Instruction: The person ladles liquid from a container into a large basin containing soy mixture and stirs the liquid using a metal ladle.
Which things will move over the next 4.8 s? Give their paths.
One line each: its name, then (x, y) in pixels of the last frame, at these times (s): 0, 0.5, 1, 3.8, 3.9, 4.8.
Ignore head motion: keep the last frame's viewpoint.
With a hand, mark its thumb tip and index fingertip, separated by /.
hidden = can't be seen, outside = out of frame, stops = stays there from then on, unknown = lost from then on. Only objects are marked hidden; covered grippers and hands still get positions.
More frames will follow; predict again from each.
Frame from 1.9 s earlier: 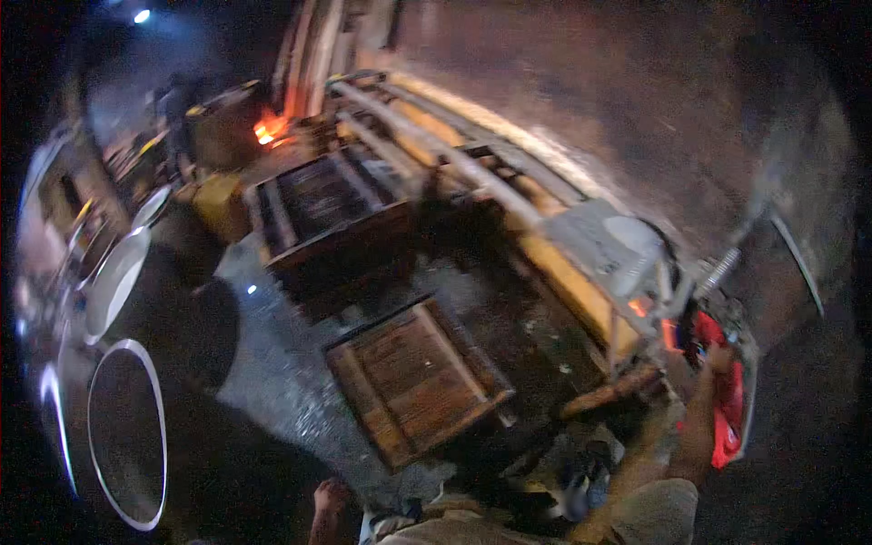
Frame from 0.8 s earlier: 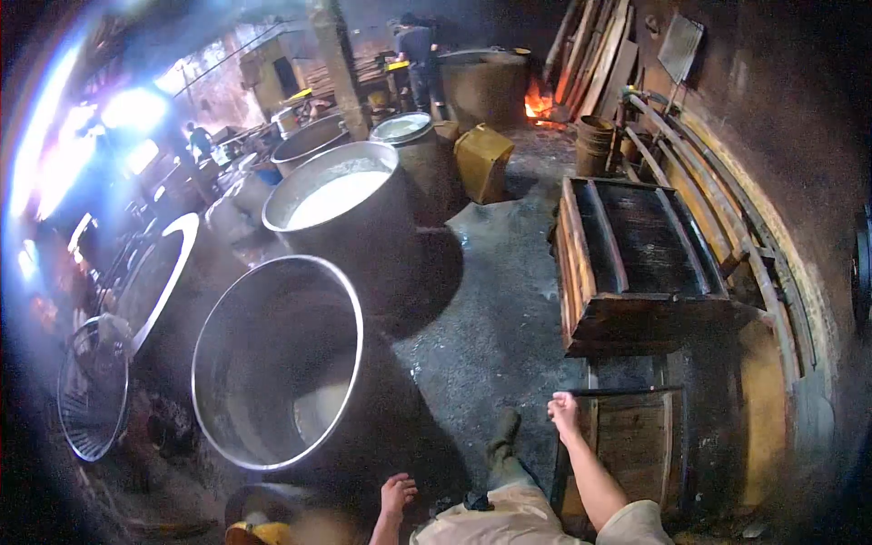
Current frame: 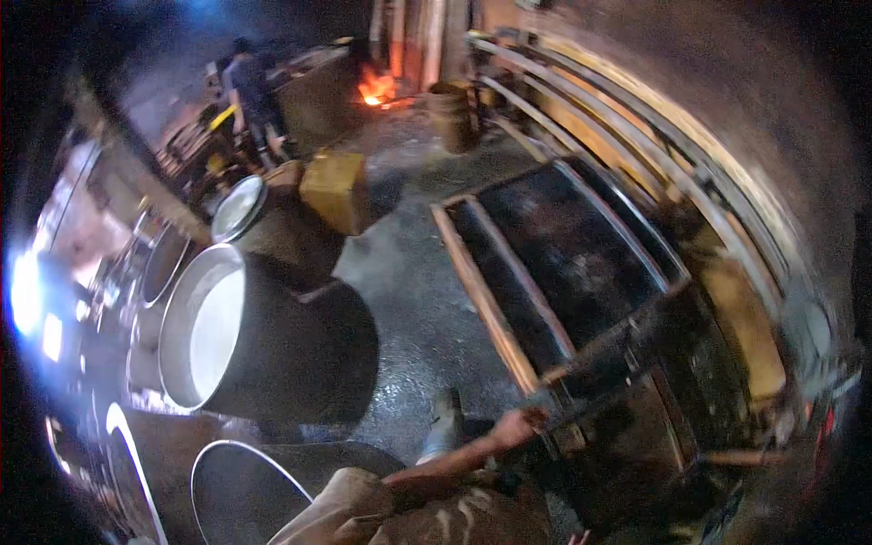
metal ladle with wooden handle: hidden hidden hidden outside outside (345, 278)
left hand: (534, 427)/(544, 416) (320, 331)/(321, 323) outside outside outside (274, 395)/(276, 391)
right hand: (610, 476)/(609, 474) (462, 369)/(460, 374) (349, 280)/(354, 281) outside outside (372, 326)/(374, 324)

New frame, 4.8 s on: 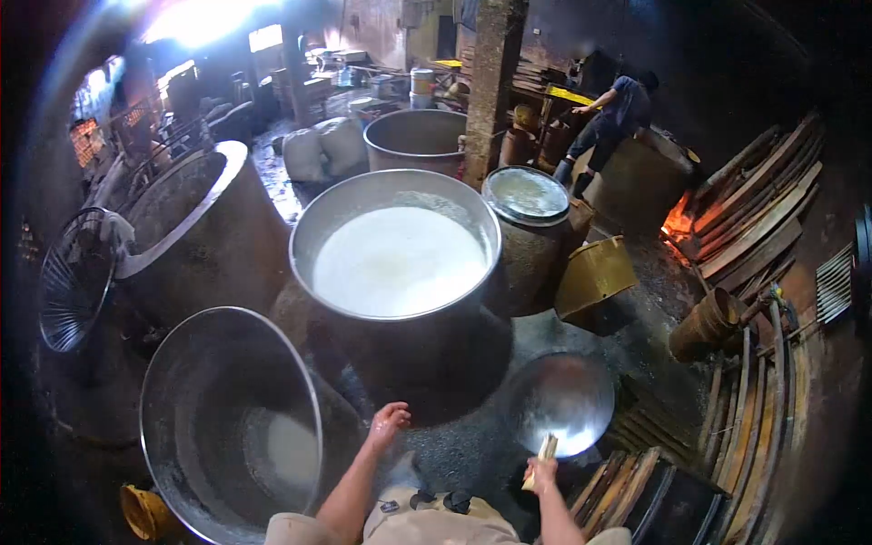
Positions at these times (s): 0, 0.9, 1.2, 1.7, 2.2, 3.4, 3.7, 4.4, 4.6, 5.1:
metal ladle with wooden handle: (561, 406) (588, 174) (540, 161) (525, 196) (525, 188) (399, 263) (411, 263) (525, 149) (531, 179) (518, 191)
left hand: (402, 412)/(405, 406) (413, 359)/(421, 361) (455, 351)/(462, 349) (511, 319)/(511, 320) (497, 324)/(494, 330) (400, 318)/(400, 331) (398, 311)/(401, 322) (437, 304)/(435, 319) (447, 306)/(446, 324) (439, 319)/(436, 344)
right hand: (530, 460)/(533, 460) (566, 205)/(569, 207) (563, 182)/(567, 180) (544, 214)/(545, 214) (552, 204)/(553, 205) (432, 283)/(432, 284) (446, 272)/(446, 272) (549, 160)/(556, 160) (557, 195)/(559, 192) (535, 212)/(537, 212)

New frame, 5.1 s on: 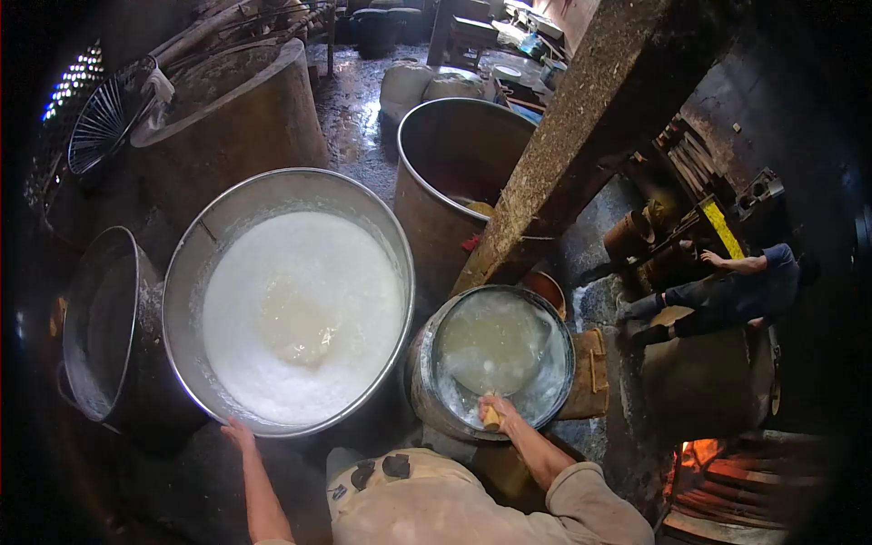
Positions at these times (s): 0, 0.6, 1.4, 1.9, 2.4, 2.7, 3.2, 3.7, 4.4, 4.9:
metal ladle with wooden handle: (492, 349) (474, 343) (259, 320) (319, 299) (527, 289) (513, 351) (490, 349) (507, 340) (274, 320) (272, 331)
left hand: (230, 414)/(222, 426) (234, 417)/(229, 429) (202, 399)/(198, 408) (197, 395)/(195, 400) (230, 415)/(228, 422) (247, 422)/(242, 434) (248, 420)/(240, 432) (250, 420)/(244, 433) (200, 398)/(199, 405) (202, 401)/(201, 409)
right hand: (479, 398)/(481, 400) (489, 412)/(491, 412) (267, 375)/(269, 375) (350, 336)/(358, 329) (549, 356)/(566, 342) (514, 404)/(519, 397) (482, 398)/(485, 399) (515, 404)/(518, 405) (289, 383)/(293, 381) (290, 377)/(292, 375)

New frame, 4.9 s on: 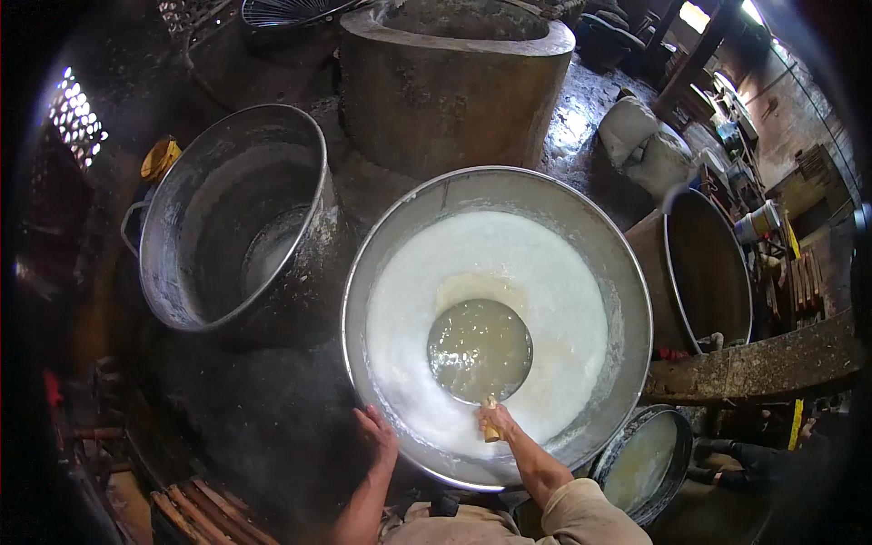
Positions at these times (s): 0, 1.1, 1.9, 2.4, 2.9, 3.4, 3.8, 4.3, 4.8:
metal ladle with wooden handle: (480, 354) (643, 459) (662, 468) (613, 439) (484, 351) (515, 355) (683, 374) (642, 457) (642, 454)
left hand: (370, 409)/(355, 408) (417, 451)/(396, 450) (422, 450)/(401, 450) (415, 454)/(399, 452) (374, 413)/(359, 412) (374, 412)/(361, 412) (378, 418)/(372, 419) (430, 460)/(414, 461) (419, 449)/(404, 450)
right hand: (479, 412)/(480, 410) (617, 497)/(618, 494) (633, 511)/(634, 513) (596, 504)/(602, 503) (472, 419)/(475, 415) (520, 408)/(522, 408) (675, 438)/(690, 433) (621, 490)/(622, 487) (614, 488)/(614, 490)

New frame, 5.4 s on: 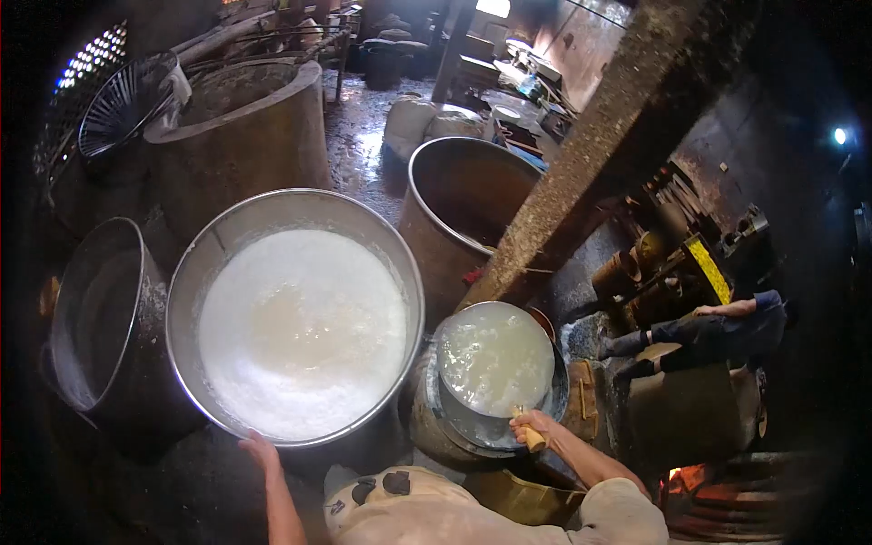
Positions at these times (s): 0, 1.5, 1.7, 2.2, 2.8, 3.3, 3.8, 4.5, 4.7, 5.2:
metal ladle with wooden handle: (495, 362) (309, 334) (334, 318) (245, 251) (217, 314) (285, 360) (332, 331) (288, 342) (262, 357) (188, 325)
left hand: (250, 428)/(246, 438) (202, 403)/(198, 410) (202, 400)/(200, 408) (200, 397)/(198, 404) (148, 427)/(151, 427) (166, 361)/(165, 358) (180, 370)/(180, 374) (179, 368)/(179, 371) (174, 364)/(176, 369) (172, 348)/(174, 353)
right hand: (512, 422)/(516, 422) (330, 379)/(331, 378) (365, 356)/(367, 356) (281, 282)/(287, 260) (234, 322)/(236, 315) (305, 369)/(309, 362) (382, 331)/(381, 312) (316, 360)/(322, 352) (288, 381)/(294, 374) (218, 342)/(222, 329)

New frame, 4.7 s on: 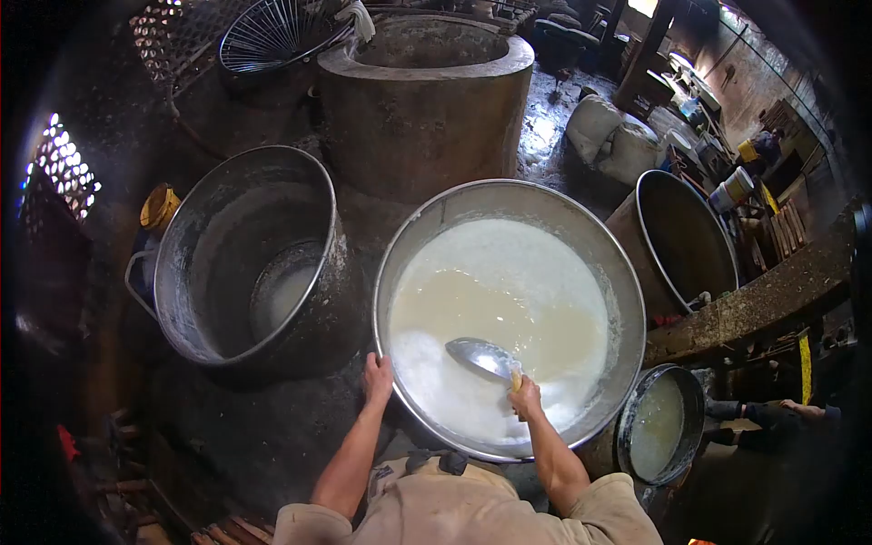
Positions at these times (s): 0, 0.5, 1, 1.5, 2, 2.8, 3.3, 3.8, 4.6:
metal ladle with wooden handle: (485, 360) (432, 323) (447, 309) (510, 379) (580, 357) (486, 360) (431, 329) (452, 319) (567, 383)
left hand: (384, 355)/(378, 358) (381, 334)/(374, 334) (380, 331)/(377, 337) (380, 334)/(376, 340) (382, 341)/(376, 347) stops
right hand: (513, 392)/(518, 385) (488, 360)/(491, 345) (476, 323)/(480, 320) (536, 394)/(540, 389) (629, 382)/(630, 364) (515, 394)/(518, 387) (488, 368)/(490, 348) (484, 335)/(484, 329) (615, 403)/(613, 388)

